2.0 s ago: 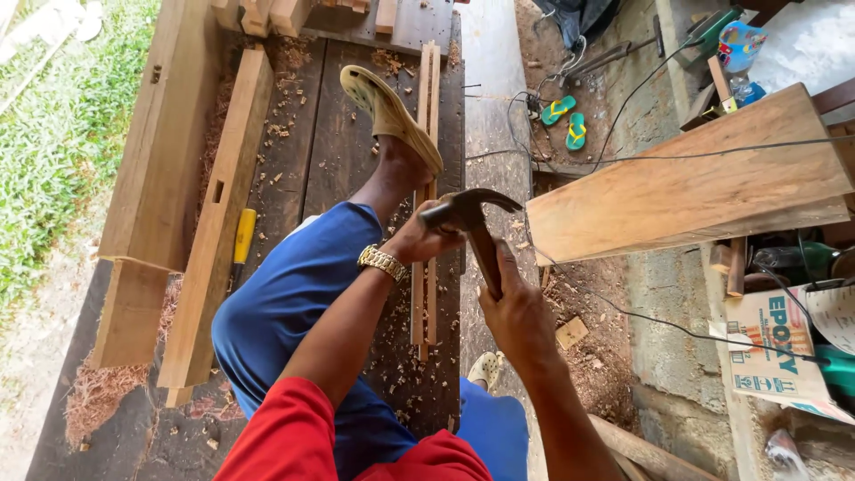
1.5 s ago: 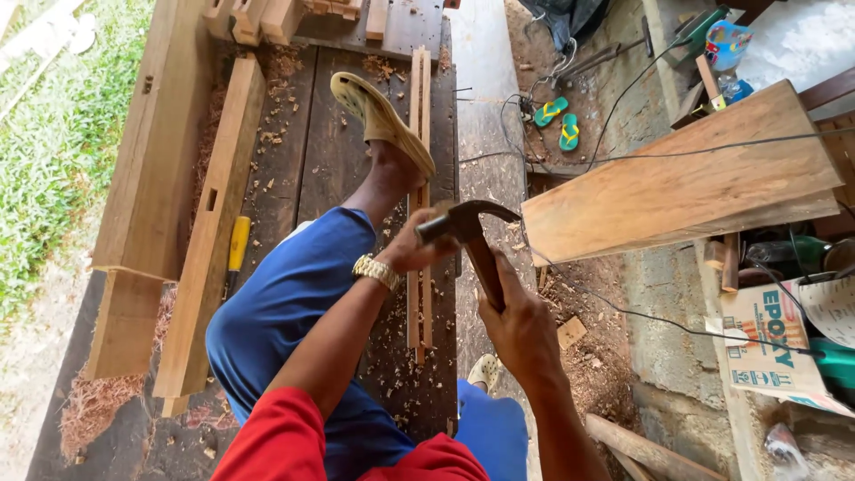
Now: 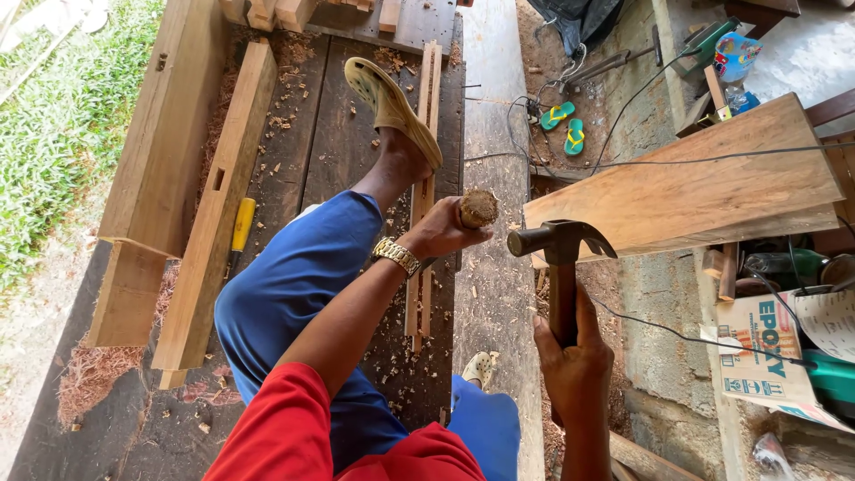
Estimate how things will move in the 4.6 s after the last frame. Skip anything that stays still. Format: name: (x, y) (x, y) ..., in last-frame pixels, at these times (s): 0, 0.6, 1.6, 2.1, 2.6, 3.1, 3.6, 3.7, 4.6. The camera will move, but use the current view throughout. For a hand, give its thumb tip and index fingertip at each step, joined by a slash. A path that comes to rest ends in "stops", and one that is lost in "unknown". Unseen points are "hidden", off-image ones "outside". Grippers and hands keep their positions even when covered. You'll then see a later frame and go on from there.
claw hammer with wooden handle: (562, 277) (564, 265) (505, 255) (492, 256) (490, 259) (484, 265) (538, 300) (543, 301) (561, 307)
chisel with round wooden handle: (469, 215) (471, 227) (450, 236) (446, 243) (448, 249) (446, 235) (468, 222) (471, 222) (474, 238)
left hand: (491, 236)/(483, 226) (488, 246)/(485, 235) (469, 261)/(465, 234) (465, 260)/(466, 244) (464, 265)/(464, 248) (462, 267)/(461, 243) (493, 245)/(492, 232) (496, 245)/(490, 236) (497, 260)/(490, 251)
right hand: (539, 322)/(575, 281) (541, 311)/(579, 267) (502, 302)/(528, 251) (497, 304)/(521, 251) (496, 309)/(519, 254) (487, 316)/(512, 262) (521, 341)/(554, 298) (526, 342)/(559, 300) (539, 348)/(577, 310)

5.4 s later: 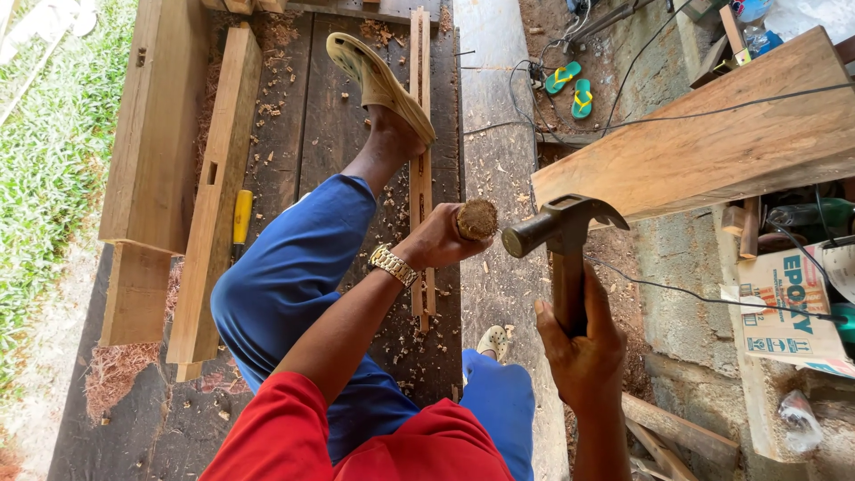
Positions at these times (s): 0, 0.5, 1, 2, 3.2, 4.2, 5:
claw hammer with wooden handle: (568, 262) (514, 251) (510, 255) (500, 249) (542, 286) (514, 267) (516, 265)
chisel with round wooden handle: (469, 226) (459, 232) (447, 227) (445, 225) (464, 221) (464, 237) (449, 232)
left hand: (490, 247)/(488, 234) (481, 256)/(482, 239) (464, 254)/(463, 236) (467, 254)/(469, 232) (490, 243)/(484, 233) (485, 268)/(490, 247) (459, 269)/(454, 243)
right hand: (542, 305)/(582, 265) (512, 298)/(538, 244) (506, 300)/(532, 246) (498, 299)/(524, 242) (529, 329)/(558, 282) (512, 310)/(537, 264) (509, 314)/(539, 257)

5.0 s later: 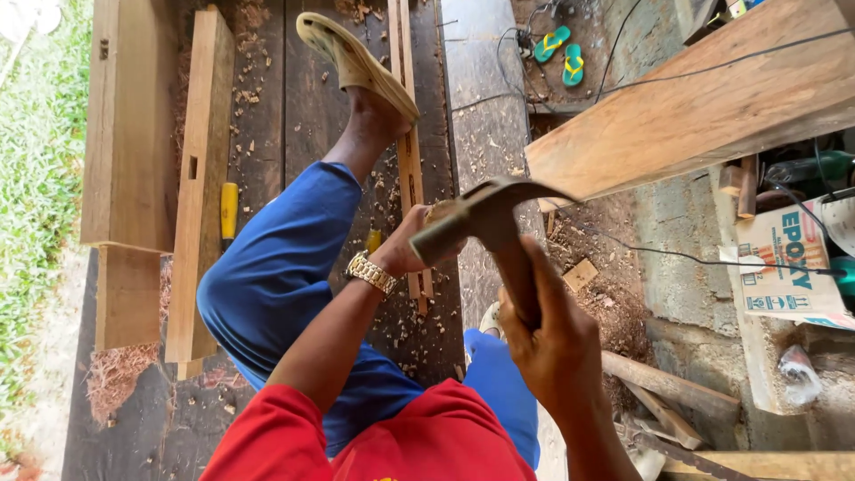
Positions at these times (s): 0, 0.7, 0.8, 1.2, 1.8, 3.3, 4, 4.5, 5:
claw hammer with wooden handle: (508, 253) (541, 287) (462, 244) (481, 249) (548, 274) (574, 284) (575, 279) (570, 269) (541, 259)
chisel with round wooden handle: (441, 220) (435, 233) (421, 232) (419, 227) (460, 209) (459, 222) (461, 226) (465, 236) (455, 237)
left hand: (453, 257)/(447, 231) (455, 254)/(458, 236) (445, 257)/(445, 231) (431, 255)/(430, 230) (487, 228)/(483, 218) (486, 243)/(480, 233) (485, 247)/(481, 236) (485, 256)/(487, 240) (477, 261)/(481, 239)
right hand: (502, 303)/(530, 244) (483, 299)/(505, 262) (477, 301)/(495, 250) (475, 297)/(504, 243) (526, 320)/(558, 274) (546, 330)/(582, 289) (548, 323)/(587, 281) (540, 313)/(577, 270) (517, 305)/(552, 254)

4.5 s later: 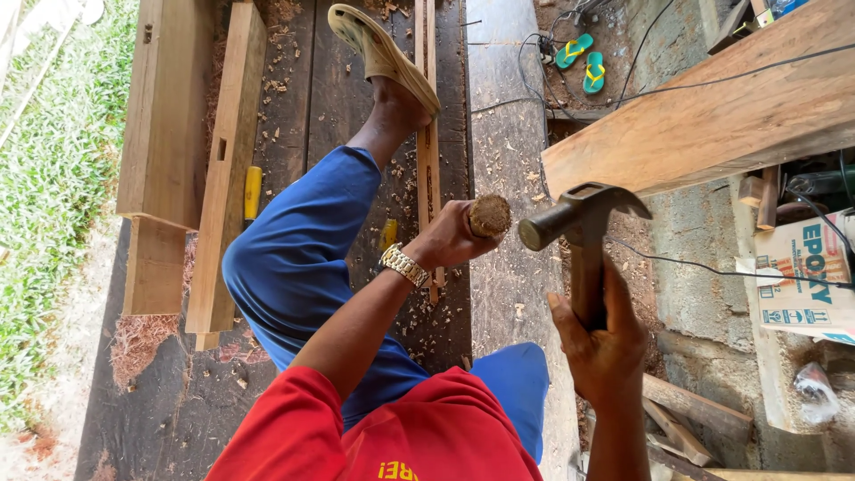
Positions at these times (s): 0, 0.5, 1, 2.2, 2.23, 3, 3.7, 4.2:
claw hammer with wooden handle: (586, 253) (558, 240) (531, 241) (572, 261) (575, 268) (497, 258) (556, 281) (561, 278)
chisel with round wooden handle: (481, 222) (471, 223) (455, 223) (454, 229) (455, 230) (448, 231) (453, 192) (462, 207)
left hand: (500, 242)/(502, 227) (492, 247)/(497, 226) (478, 253)/(475, 235) (476, 249)/(476, 231) (476, 250)/(476, 232) (475, 267)/(477, 243) (479, 213)/(473, 204) (484, 229)/(479, 215)
right hand: (555, 296)/(593, 254) (532, 286)/(569, 235) (522, 294)/(556, 234) (525, 295)/(565, 247) (525, 292)/(564, 249) (499, 307)/(520, 252) (532, 329)/(567, 285) (536, 324)/(571, 280)

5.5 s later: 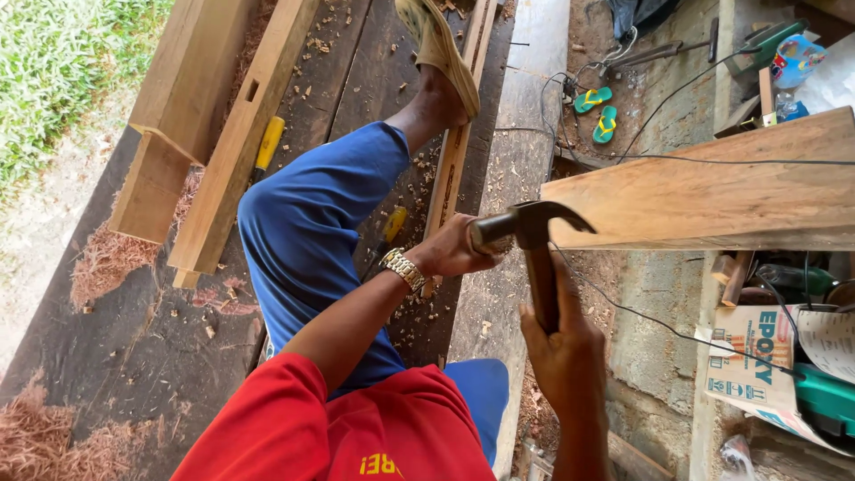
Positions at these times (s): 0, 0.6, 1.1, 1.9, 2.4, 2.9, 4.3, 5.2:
claw hammer with wooden handle: (537, 257) (552, 266) (523, 264) (511, 267) (555, 307) (569, 307) (559, 277) (548, 288)
chisel with round wooden handle: (481, 239) (474, 244) (474, 241) (472, 229) (488, 208) (492, 210) (489, 246) (471, 254)
left hand: (496, 267)/(504, 244) (492, 268)/(498, 245) (490, 269)/(497, 247) (487, 268)/(492, 248) (511, 235)/(508, 223) (513, 236)/(505, 227) (501, 275)/(506, 256) (490, 283)/(501, 261)
right hand: (526, 308)/(564, 257) (534, 314)/(576, 265) (516, 315)/(549, 263) (508, 314)/(541, 267) (530, 347)/(571, 310) (540, 350)/(580, 315) (531, 319)/(569, 280) (525, 327)/(567, 282)

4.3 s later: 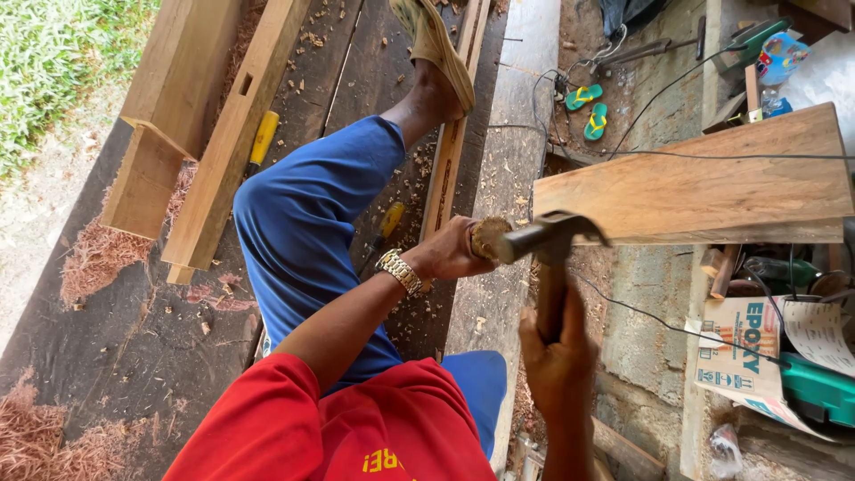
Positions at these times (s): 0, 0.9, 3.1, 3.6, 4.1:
claw hammer with wooden handle: (553, 270) (544, 280) hidden (450, 346) hidden
chisel with round wooden handle: (484, 240) (466, 248) (462, 216) (434, 177) (450, 135)
left hand: (495, 269)/(500, 250) (485, 277)/(495, 255) (488, 241)/(483, 237) (463, 180)/(458, 172) (487, 141)/(480, 133)

